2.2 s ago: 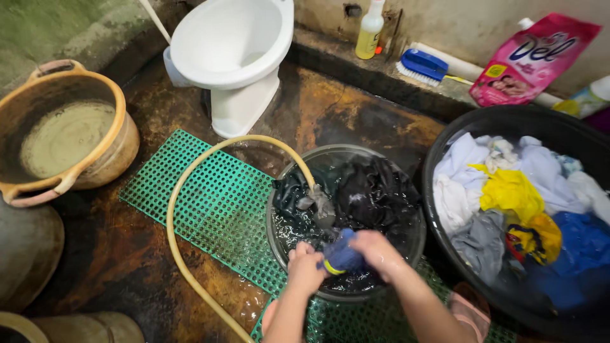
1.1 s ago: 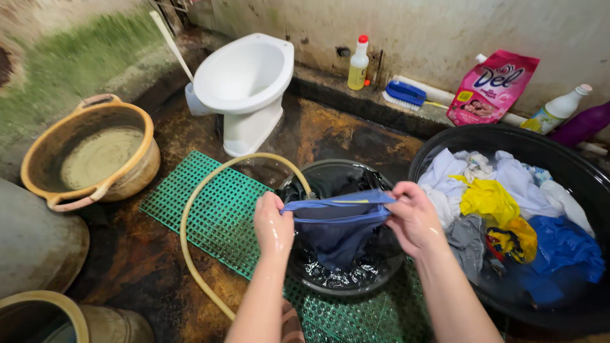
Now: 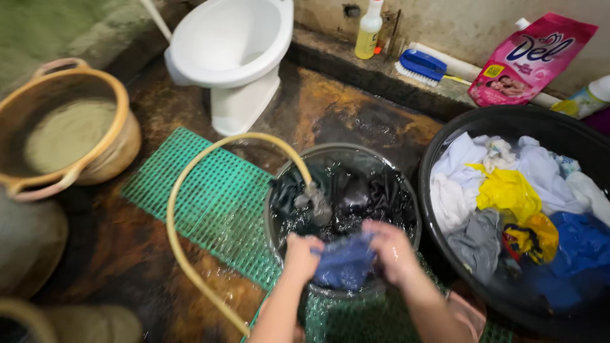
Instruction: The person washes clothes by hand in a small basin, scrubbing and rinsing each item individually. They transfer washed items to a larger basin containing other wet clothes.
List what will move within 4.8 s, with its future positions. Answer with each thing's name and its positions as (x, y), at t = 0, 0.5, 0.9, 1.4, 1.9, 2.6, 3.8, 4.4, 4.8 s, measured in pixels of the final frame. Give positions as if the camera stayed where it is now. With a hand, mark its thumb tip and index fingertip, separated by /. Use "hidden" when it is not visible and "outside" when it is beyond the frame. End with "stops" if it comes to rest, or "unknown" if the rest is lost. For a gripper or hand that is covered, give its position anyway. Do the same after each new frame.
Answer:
blue underwear with yellow trim: (344, 261) (357, 226) (334, 254) (335, 239) (370, 210) (351, 234) (551, 293) stops
small black garment: hidden hidden hidden hidden hidden hidden hidden (338, 271) (329, 255)
left hand: (320, 256)/(322, 244) (300, 247)/(307, 229) (323, 264)/(324, 242) (325, 217)/(324, 207) (357, 224)/(361, 205) (328, 205)/(343, 209) (418, 253)/(415, 250) (330, 250)/(331, 251) (318, 242)/(322, 242)
right hand: (366, 240)/(364, 225) (407, 218)/(397, 199) (346, 267)/(339, 248) (333, 238)/(334, 213) (366, 258)/(375, 221) (373, 268)/(373, 239) (444, 268)/(463, 255) (341, 266)/(334, 256) (339, 246)/(338, 247)

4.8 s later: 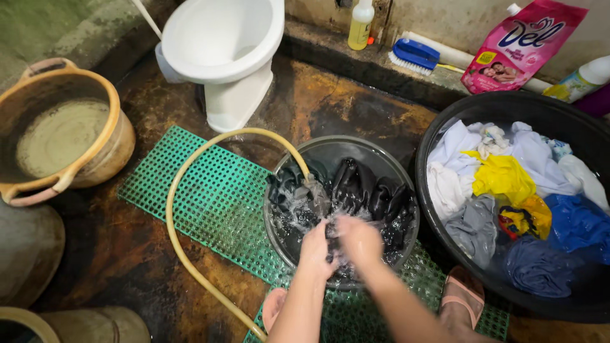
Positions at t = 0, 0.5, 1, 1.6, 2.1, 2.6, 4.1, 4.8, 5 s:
small black garment: (333, 242) (330, 252) (329, 256) (353, 223) (393, 244) (586, 276) stops
large black garment: (370, 194) (370, 194) (370, 194) (370, 194) (370, 194) (370, 194) (367, 240) (353, 237) (357, 245)
left hand: (321, 230)/(325, 230) (320, 231)/(323, 234) (316, 235)/(318, 233) (334, 212)/(346, 209) (400, 223)/(403, 228) (380, 251)/(376, 241) (336, 220)/(339, 208) (352, 256)/(356, 234) (338, 265)/(351, 251)
right hand: (341, 233)/(341, 235) (334, 233)/(328, 232) (338, 244)/(328, 235) (346, 213)/(352, 213) (425, 218)/(413, 227) (520, 259)/(511, 254) (410, 221)/(414, 215) (359, 242)/(372, 222) (369, 251)/(368, 246)

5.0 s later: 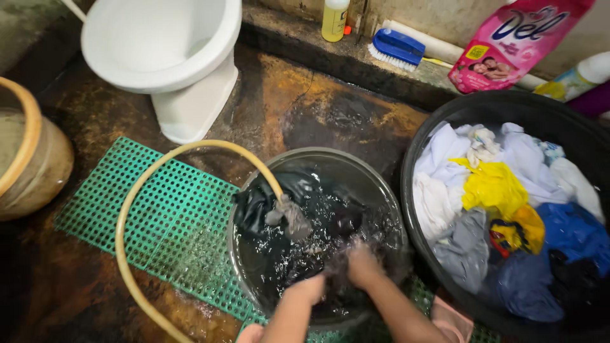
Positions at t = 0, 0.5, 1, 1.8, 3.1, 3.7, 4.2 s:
large black garment: (338, 262) (348, 307) (344, 255) (340, 292) (326, 253) (350, 286) (345, 268)
left hand: (319, 286)/(333, 267) (290, 273)/(308, 265) (309, 256)/(311, 248) (343, 260)/(341, 255) (307, 274)/(308, 269) (336, 247)/(322, 237) (327, 253)/(325, 245)
right hand: (353, 266)/(351, 259) (452, 249)/(433, 227) (376, 240)/(370, 220) (356, 279)/(359, 267) (346, 257)/(340, 227) (384, 260)/(399, 240) (376, 240)/(371, 227)

